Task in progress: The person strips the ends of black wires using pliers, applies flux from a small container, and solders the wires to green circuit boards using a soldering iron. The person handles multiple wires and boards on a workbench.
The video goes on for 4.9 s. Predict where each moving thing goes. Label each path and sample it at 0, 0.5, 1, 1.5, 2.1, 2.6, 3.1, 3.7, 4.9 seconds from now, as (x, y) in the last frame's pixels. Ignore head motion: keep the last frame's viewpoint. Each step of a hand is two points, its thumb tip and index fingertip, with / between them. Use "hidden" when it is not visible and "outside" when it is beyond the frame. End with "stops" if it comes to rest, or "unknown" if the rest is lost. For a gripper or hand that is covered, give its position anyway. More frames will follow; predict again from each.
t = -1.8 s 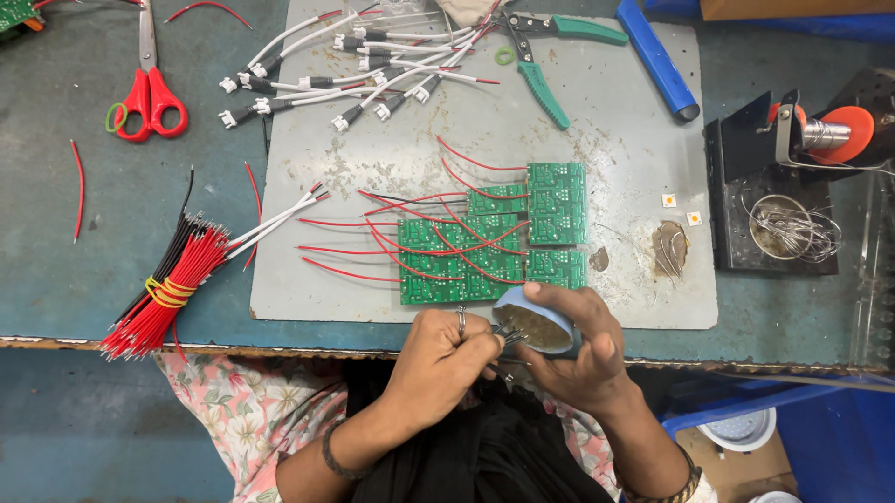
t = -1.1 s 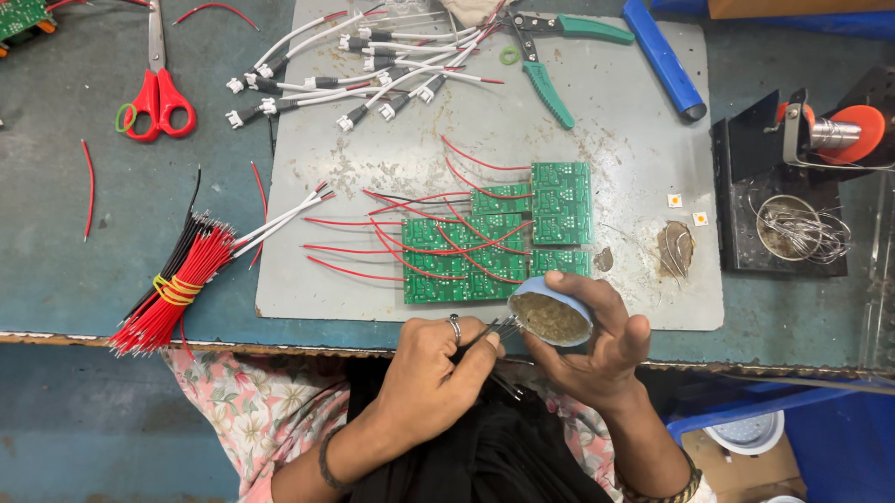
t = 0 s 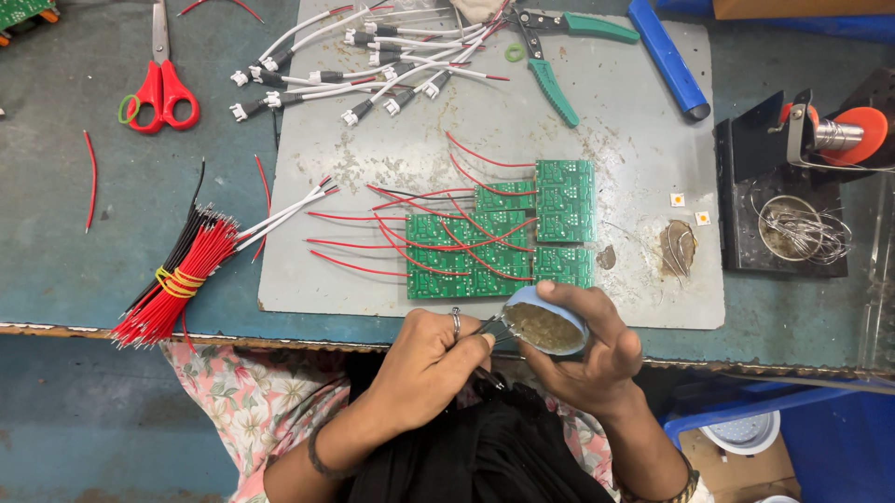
small blue flux container: (544, 323) (537, 325) (533, 326) (549, 317) (556, 328) (564, 313) (541, 318) (536, 322) (542, 318)
right hand: (515, 330)/(631, 330) (513, 332)/(622, 341) (511, 333)/(604, 334) (522, 325)/(643, 322) (532, 347)/(673, 322) (536, 327)/(673, 311) (514, 329)/(635, 322) (506, 334)/(625, 331) (513, 328)/(634, 328)

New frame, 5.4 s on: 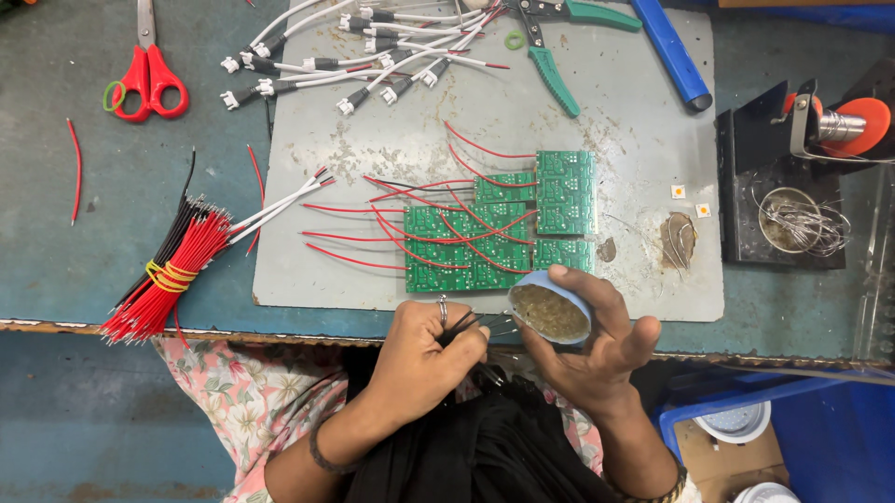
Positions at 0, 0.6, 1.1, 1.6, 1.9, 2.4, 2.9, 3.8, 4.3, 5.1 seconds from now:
small blue flux container: (550, 309) (540, 315) (533, 319) (528, 320) (536, 316) (534, 315) (528, 318) (568, 299) (561, 301) (529, 314)
small bunch of black wires: (463, 333) (461, 327) (468, 327) (470, 326) (459, 325) (462, 326) (463, 326) (460, 323) (454, 314) (444, 302)
left hand: (483, 332)/(472, 361) (483, 330)/(450, 359) (485, 326)/(479, 359) (485, 326)/(480, 359) (481, 329)/(472, 360) (479, 336)/(467, 362) (482, 324)/(468, 359) (482, 316)/(460, 337) (483, 317)/(460, 328) (463, 305)/(465, 312)
right hand: (520, 317)/(655, 320) (513, 322)/(641, 332) (509, 320)/(627, 349) (508, 317)/(615, 353) (509, 320)/(628, 342) (507, 319)/(629, 343) (502, 319)/(620, 348) (539, 308)/(689, 304) (533, 308)/(679, 304) (503, 335)/(529, 274)

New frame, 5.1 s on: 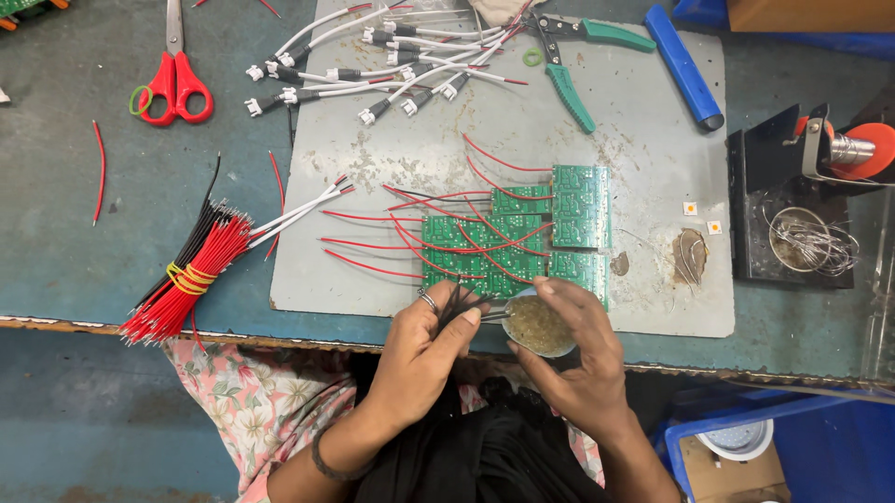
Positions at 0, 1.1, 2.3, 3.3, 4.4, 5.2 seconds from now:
small blue flux container: (540, 324) (535, 326) (537, 324) (542, 320) (522, 333) (524, 323)
left hand: (474, 313)/(476, 320) (482, 315)/(471, 317) (485, 320)/(471, 330) (488, 325)/(476, 332) (485, 316)/(482, 330) (480, 331)/(457, 342)
right hand: (513, 344)/(541, 284) (513, 354)/(536, 285) (508, 348)/(566, 274) (514, 341)/(559, 281) (497, 360)/(513, 296) (501, 352)/(597, 291)

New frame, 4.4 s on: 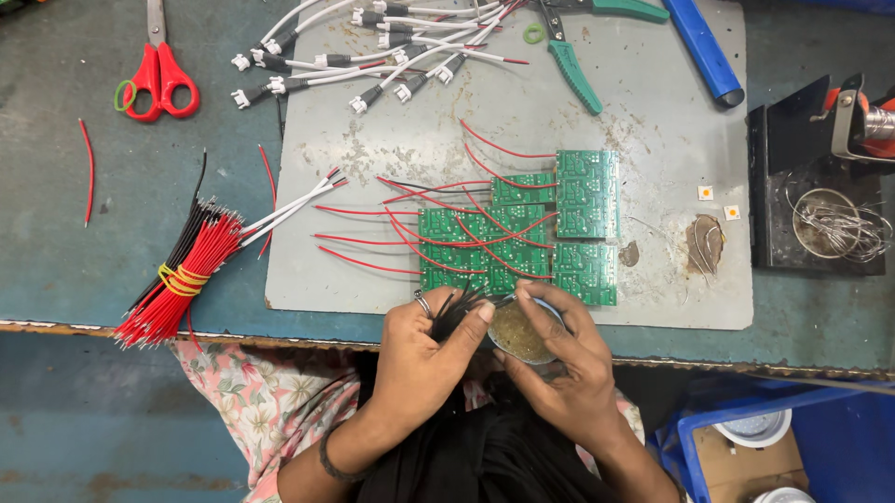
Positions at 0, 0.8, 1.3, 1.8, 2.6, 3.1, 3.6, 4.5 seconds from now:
small blue flux container: (524, 330) (528, 326) (527, 330) (528, 328) (528, 330) (528, 331) (564, 314) (715, 272)
small bunch of black wires: (452, 314) (460, 319) (463, 323) (458, 324) (466, 320) (466, 320) (446, 319) (337, 301)
left hand: (487, 312)/(484, 326) (482, 326)/(459, 338) (483, 328)/(453, 333) (479, 332)/(452, 341) (487, 329)/(466, 332) (488, 330)/(463, 337) (473, 324)/(449, 329) (373, 300)/(361, 305)
right hand: (500, 355)/(516, 291) (505, 346)/(603, 288) (501, 345)/(598, 310) (505, 344)/(602, 303) (501, 345)/(601, 307) (503, 348)/(600, 308) (539, 330)/(660, 282) outside

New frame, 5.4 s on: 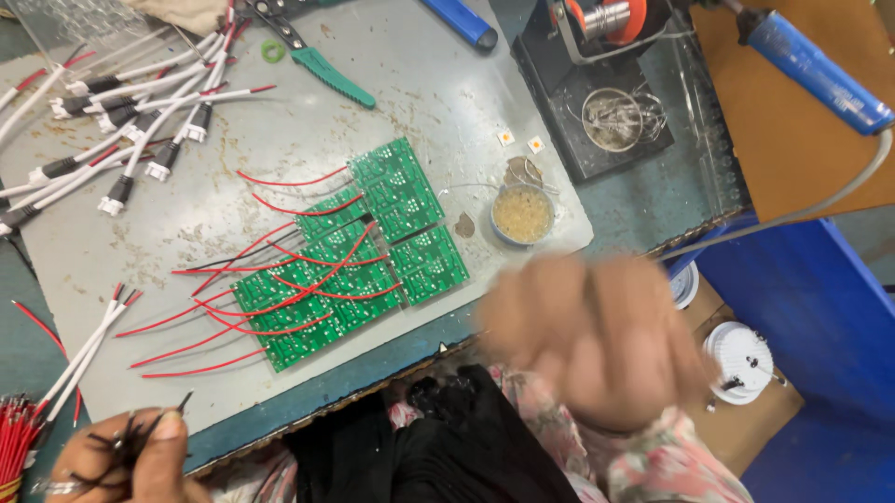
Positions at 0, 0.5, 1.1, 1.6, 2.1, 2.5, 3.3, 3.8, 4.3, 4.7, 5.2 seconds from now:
small bunch of black wires: (137, 439) (139, 456) (262, 184) (304, 189) (302, 195) (308, 198) stops
blue soldering iron: (797, 59) (752, 110) (729, 136) (537, 120) (493, 151) (482, 151) (477, 149) (642, 174) (729, 214) (732, 222) (716, 218)
left hand: (168, 425)/(156, 438) (174, 433)/(161, 427) (274, 205)/(268, 186) (308, 198)/(309, 182) (310, 202)/(307, 187) (316, 205)/(311, 193) (322, 206)/(314, 196) (317, 209)/(312, 190) (321, 204)/(319, 185) stops

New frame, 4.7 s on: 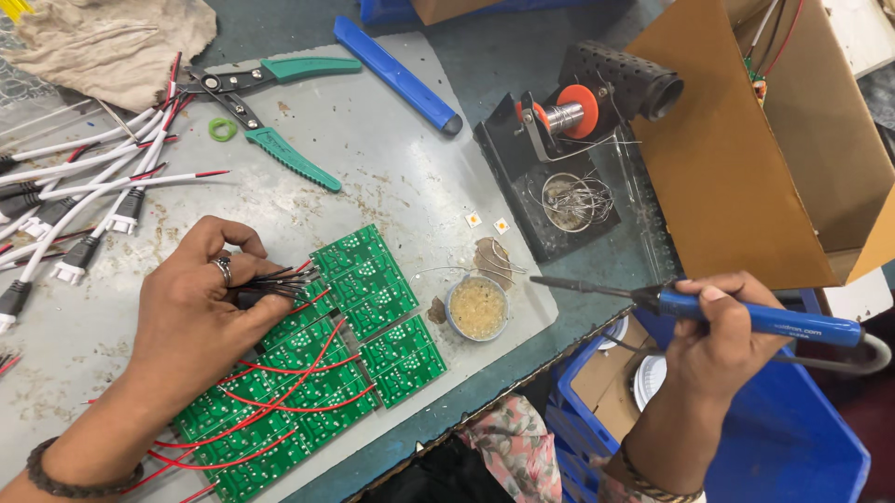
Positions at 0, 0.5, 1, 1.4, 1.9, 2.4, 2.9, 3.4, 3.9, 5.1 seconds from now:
small bunch of black wires: (271, 285) (269, 289) (268, 286) (263, 284) (261, 286) (263, 287) (261, 286) (289, 289) stops
blue soldering iron: (699, 306) (685, 303) (675, 321) (683, 324) (673, 317) (683, 325) (697, 322) (543, 247) (495, 242) (487, 235)
left hand: (284, 299)/(281, 269) (282, 299)/(280, 273) (282, 297)/(277, 268) (279, 296)/(275, 266) (274, 299)/(270, 265) (275, 297)/(271, 266) (279, 296)/(273, 270) (299, 297)/(290, 285) (300, 298)/(281, 289) (299, 296)/(288, 285)
right hand: (719, 294)/(697, 299) (704, 292)/(683, 297) (692, 311)/(667, 311) (703, 313)/(679, 315) (682, 306)/(660, 300) (694, 315)/(670, 313) (725, 310)/(700, 312) (571, 237)/(563, 230) (499, 226)/(483, 221) (491, 221)/(475, 217)

